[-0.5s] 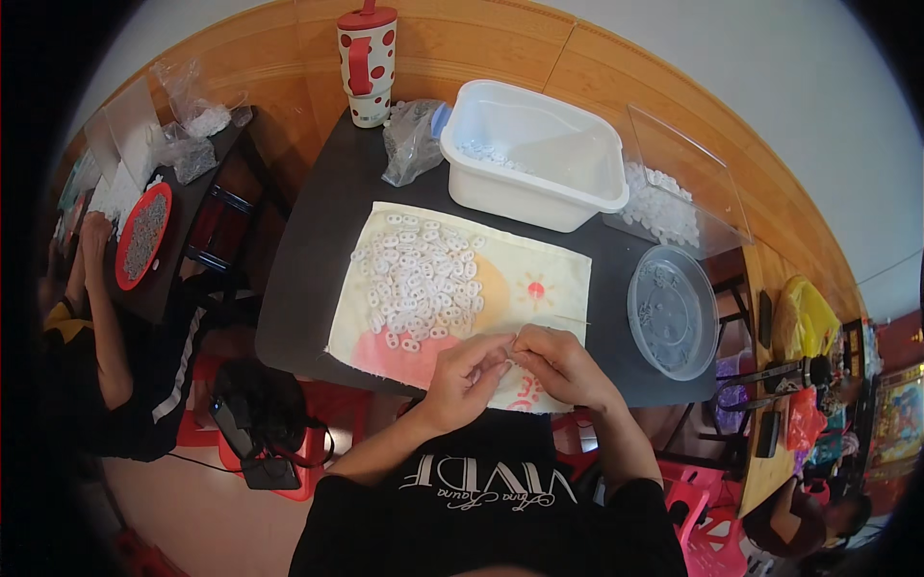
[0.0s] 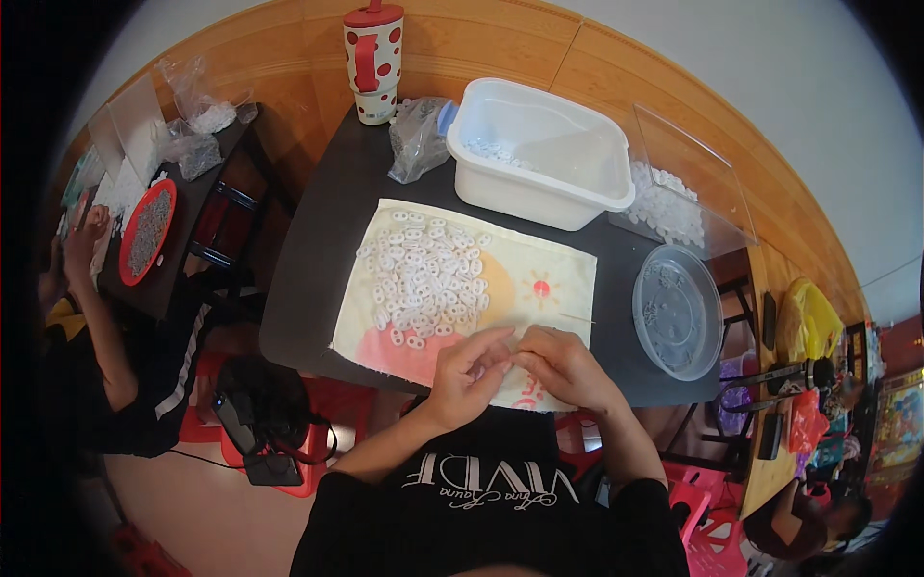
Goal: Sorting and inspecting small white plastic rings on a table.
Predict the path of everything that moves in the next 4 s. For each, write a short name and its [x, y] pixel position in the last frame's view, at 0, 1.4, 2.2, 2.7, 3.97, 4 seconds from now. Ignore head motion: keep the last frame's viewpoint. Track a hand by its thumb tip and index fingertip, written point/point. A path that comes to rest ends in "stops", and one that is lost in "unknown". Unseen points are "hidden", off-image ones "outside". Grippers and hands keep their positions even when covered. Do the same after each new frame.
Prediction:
small white plastic ring: hidden [489, 312] [502, 326] [492, 350] stops
left hand: [503, 363]/[509, 328] [466, 357]/[466, 326] [476, 363]/[481, 328] [484, 367]/[491, 335] [486, 359]/[493, 348] [486, 359]/[492, 349]
right hand: [522, 359]/[521, 355] [495, 312]/[496, 304] [504, 332]/[501, 325] [501, 351]/[497, 343] [514, 360]/[503, 351] [514, 360]/[504, 351]

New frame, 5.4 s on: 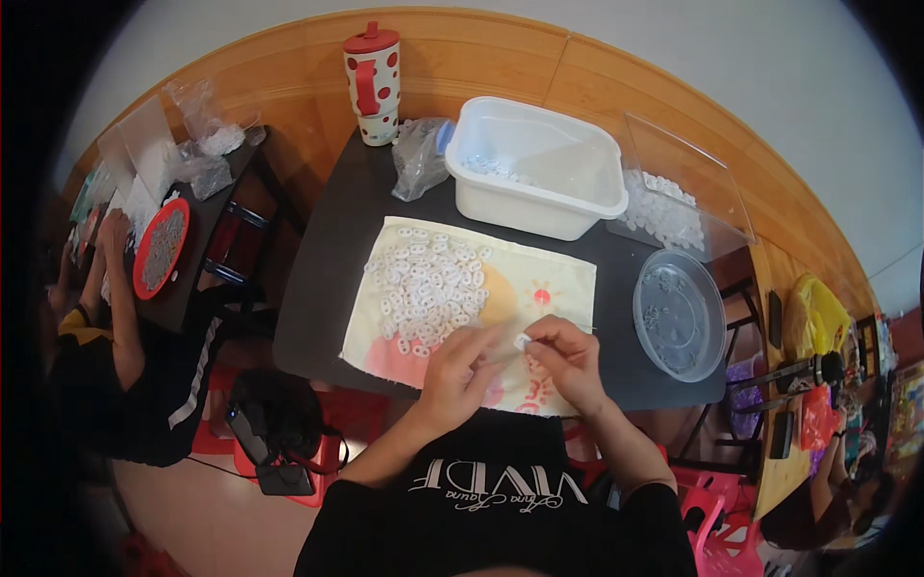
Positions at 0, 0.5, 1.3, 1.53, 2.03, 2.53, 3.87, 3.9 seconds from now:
small white plastic ring: [521, 342] [507, 358] hidden hidden hidden hidden hidden hidden
bunch of white plastic rings: [469, 273] [469, 273] [469, 273] [471, 277] [511, 317] stops
left hand: [491, 365]/[498, 332] [500, 366]/[509, 347] [495, 365]/[499, 349] [498, 370]/[503, 360] [481, 359]/[488, 344] [473, 355]/[485, 335] [500, 366]/[504, 360] [499, 364]/[502, 356]
right hand: [527, 349]/[524, 342] [513, 362]/[508, 355] [587, 262]/[586, 264] [502, 306]/[486, 290] [557, 326]/[543, 313] [512, 340]/[507, 330] [579, 336]/[581, 330] [577, 337]/[579, 332]

